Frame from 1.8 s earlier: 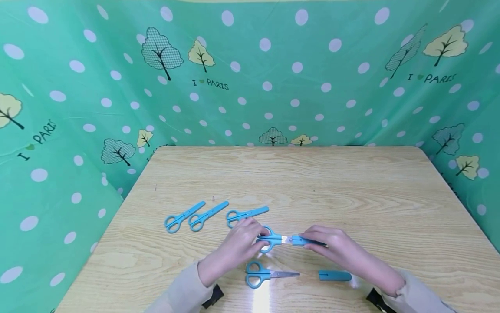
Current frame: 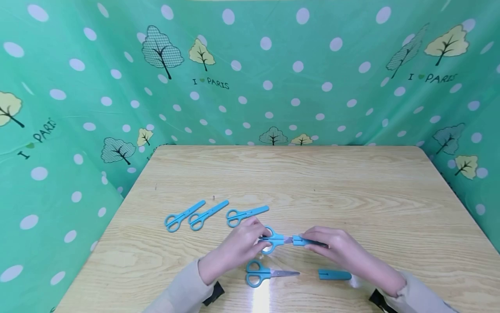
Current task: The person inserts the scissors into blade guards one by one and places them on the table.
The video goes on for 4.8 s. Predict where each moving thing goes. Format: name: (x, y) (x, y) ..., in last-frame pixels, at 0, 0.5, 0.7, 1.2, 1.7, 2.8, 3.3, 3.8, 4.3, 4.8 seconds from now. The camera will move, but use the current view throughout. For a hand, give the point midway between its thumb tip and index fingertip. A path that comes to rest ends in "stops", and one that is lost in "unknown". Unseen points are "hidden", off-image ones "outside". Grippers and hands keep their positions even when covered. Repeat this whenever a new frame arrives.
blue-handled scissors: (279, 240) (279, 241) (278, 241) (278, 241) (279, 242) (283, 242) (278, 233) (276, 228) stops
blue blade guard: (309, 242) (309, 242) (307, 243) (307, 244) (307, 244) (304, 242) (297, 231) (293, 226) stops
left hand: (269, 244) (269, 244) (268, 245) (268, 246) (268, 246) (273, 245) (268, 238) (266, 232) stops
right hand: (300, 246) (301, 245) (301, 246) (303, 247) (302, 248) (295, 245) (307, 236) (318, 238) (325, 240) (329, 241)

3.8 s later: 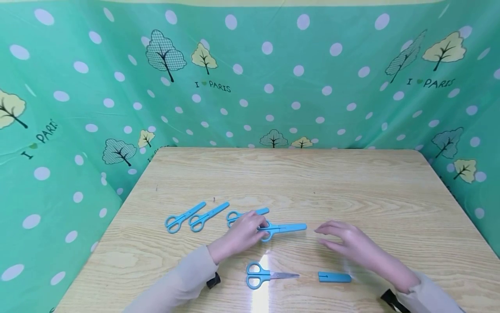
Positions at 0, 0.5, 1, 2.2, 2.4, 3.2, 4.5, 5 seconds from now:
left hand: (266, 234) (267, 232) (267, 232) (267, 233) (266, 233) (260, 250) (258, 278) (257, 280)
right hand: (318, 239) (325, 242) (329, 243) (332, 246) (332, 247) (331, 258) (325, 276) (326, 279)

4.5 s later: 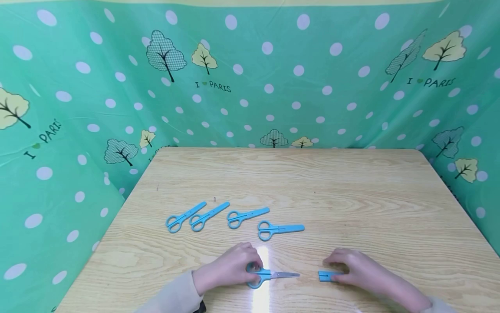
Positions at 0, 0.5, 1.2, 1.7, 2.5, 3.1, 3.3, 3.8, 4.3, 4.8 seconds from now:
blue-handled scissors: (268, 275) (268, 274) (268, 274) (269, 273) (267, 269) (268, 260) (268, 256) (269, 251) (270, 246) (272, 245)
blue blade guard: (333, 276) (333, 276) (333, 276) (333, 275) (332, 269) (331, 261) (330, 259) (328, 252) (326, 248) (324, 247)
left hand: (259, 277) (258, 279) (256, 278) (256, 279) (253, 272) (256, 263) (256, 261) (256, 255) (256, 250) (258, 248)
right hand: (325, 275) (326, 278) (326, 280) (324, 281) (325, 275) (324, 265) (322, 263) (321, 256) (316, 251) (317, 250)

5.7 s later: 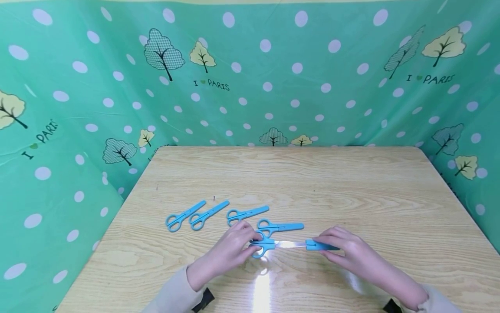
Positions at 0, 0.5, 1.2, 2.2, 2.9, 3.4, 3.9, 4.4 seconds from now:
blue-handled scissors: (273, 244) (275, 245) (278, 246) (282, 247) (285, 246) stops
blue blade guard: (322, 246) (319, 248) (313, 247) (310, 247) stops
left hand: (259, 248) (262, 248) (267, 249) (271, 249) (274, 249) (277, 250) stops
right hand: (314, 249) (312, 250) (304, 250) (304, 250) (300, 251) stops

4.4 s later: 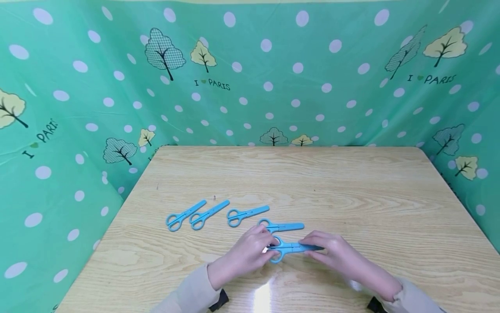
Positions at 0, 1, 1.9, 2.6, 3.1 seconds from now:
right hand: (300, 251) (319, 248) (327, 248) stops

